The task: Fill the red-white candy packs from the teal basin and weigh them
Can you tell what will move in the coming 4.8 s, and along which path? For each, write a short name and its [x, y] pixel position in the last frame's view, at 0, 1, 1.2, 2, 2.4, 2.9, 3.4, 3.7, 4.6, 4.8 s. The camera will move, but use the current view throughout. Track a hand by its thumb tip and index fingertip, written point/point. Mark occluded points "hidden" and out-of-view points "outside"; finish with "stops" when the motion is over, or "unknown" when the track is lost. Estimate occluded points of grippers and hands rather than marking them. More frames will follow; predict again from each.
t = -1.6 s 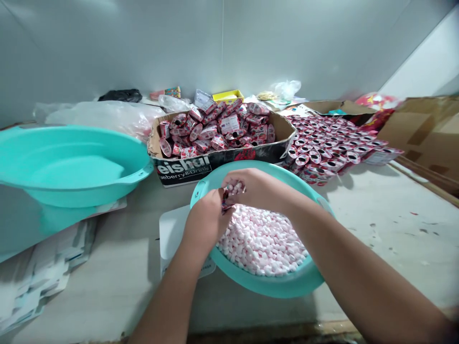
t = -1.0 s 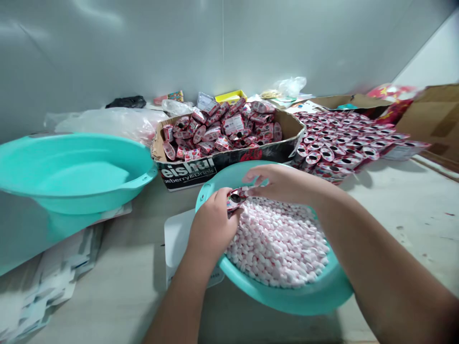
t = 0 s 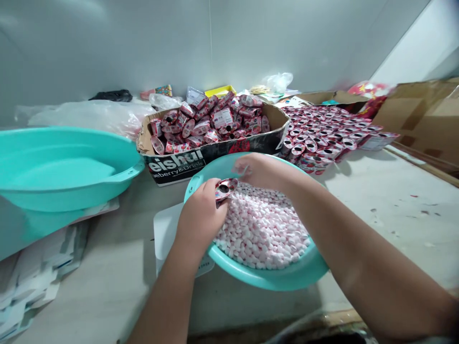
red-white oval candy pack: [224, 190] [226, 190] [220, 189] [215, 189] [216, 188] [218, 186] [217, 188] [217, 188] [212, 180] [161, 191]
left hand: [224, 198]/[222, 182] [224, 198]/[220, 186] [225, 195]/[218, 183] [223, 192]/[214, 183] [223, 191]/[216, 182] [224, 192]/[217, 178] [224, 193]/[219, 178] [224, 192]/[216, 180] [220, 186]/[199, 161] [179, 193]/[145, 165]
right hand: [242, 182]/[232, 175] [226, 167]/[222, 156] [217, 172]/[211, 160] [211, 175]/[204, 163] [209, 169]/[204, 161] [229, 168]/[221, 168] [225, 177]/[218, 180] [226, 179]/[219, 181] [232, 170]/[235, 175] [234, 198]/[236, 201]

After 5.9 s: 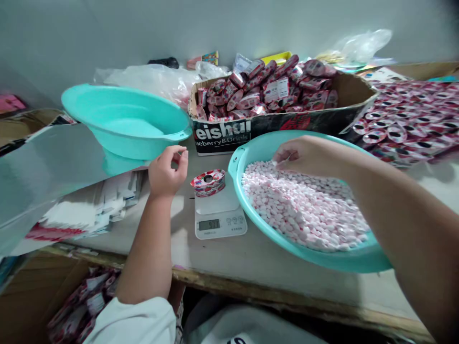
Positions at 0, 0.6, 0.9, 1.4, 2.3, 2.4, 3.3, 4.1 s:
red-white oval candy pack: [209, 183] [209, 183] [205, 167] [275, 147] [293, 140] [293, 134] [297, 145] [296, 151]
left hand: [184, 152]/[184, 150] [211, 173]/[207, 162] [209, 179]/[206, 172] [276, 158]/[275, 137] [259, 161]/[256, 148] [260, 161]/[257, 149] [260, 162]/[259, 152] [257, 163]/[259, 152]
right hand: [279, 167]/[276, 164] [277, 155]/[277, 154] [272, 157]/[272, 154] [284, 113]/[270, 140] [288, 118]/[293, 131] [293, 112]/[292, 129] [279, 143]/[292, 134] [275, 145]/[288, 139]

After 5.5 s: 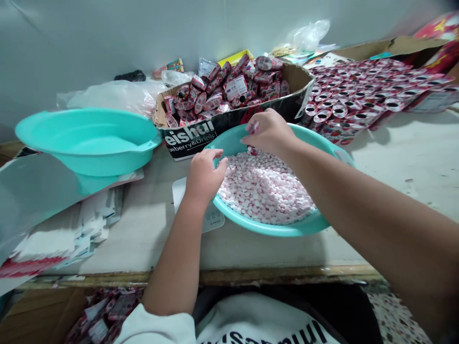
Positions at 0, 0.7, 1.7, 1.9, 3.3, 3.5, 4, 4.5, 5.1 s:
red-white oval candy pack: [254, 140] [232, 150] [186, 184] [183, 187] stops
left hand: [224, 159]/[224, 152] [229, 166]/[227, 152] [184, 191]/[181, 181] [163, 164]/[160, 157] [167, 168]/[147, 147] [169, 170]/[156, 148] [170, 172]/[166, 155] [167, 170]/[166, 158] [167, 172]/[168, 163]
right hand: [241, 141]/[245, 134] [227, 139]/[237, 136] [237, 179]/[232, 161] [244, 181]/[233, 165] [185, 179]/[181, 177] [183, 182]/[180, 179] [180, 182]/[176, 175] [233, 157]/[228, 158] [236, 162]/[233, 163]

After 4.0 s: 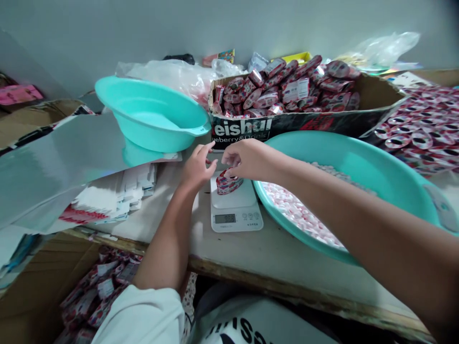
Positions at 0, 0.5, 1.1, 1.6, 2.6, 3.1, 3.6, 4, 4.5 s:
left hand: [215, 161]/[216, 143] [213, 159]/[215, 147] [210, 160]/[213, 151] [211, 161]/[214, 153] [212, 161]/[216, 154] stops
right hand: [229, 174]/[226, 166] [286, 162]/[282, 162] [289, 168]/[282, 169] [232, 169]/[225, 164] unknown

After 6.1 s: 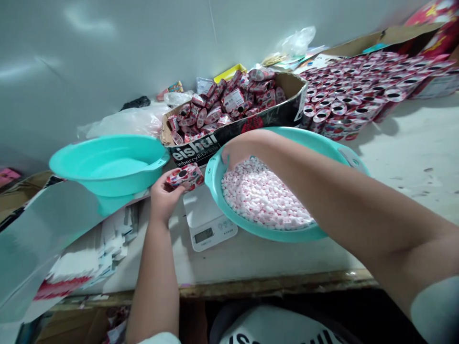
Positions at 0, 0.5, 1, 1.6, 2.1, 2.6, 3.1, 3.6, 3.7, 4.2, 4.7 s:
red-white oval candy pack: [184, 178] [193, 188] stops
left hand: [189, 181]/[180, 169] [195, 196]/[191, 183] [160, 176]/[171, 178] [170, 182]/[167, 175] [167, 183]/[167, 177] [169, 184]/[170, 179] [173, 185]/[174, 181] [174, 186]/[175, 183] stops
right hand: [232, 171]/[231, 167] [238, 182]/[230, 174] unknown

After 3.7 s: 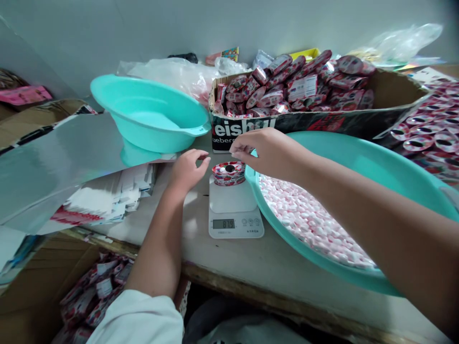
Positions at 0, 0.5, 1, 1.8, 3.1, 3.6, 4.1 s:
right hand: [237, 154]/[233, 158] [237, 155]/[233, 161] [247, 149]/[244, 155] [254, 148]/[248, 148] [265, 129]/[261, 140] [278, 149]/[283, 150] unknown

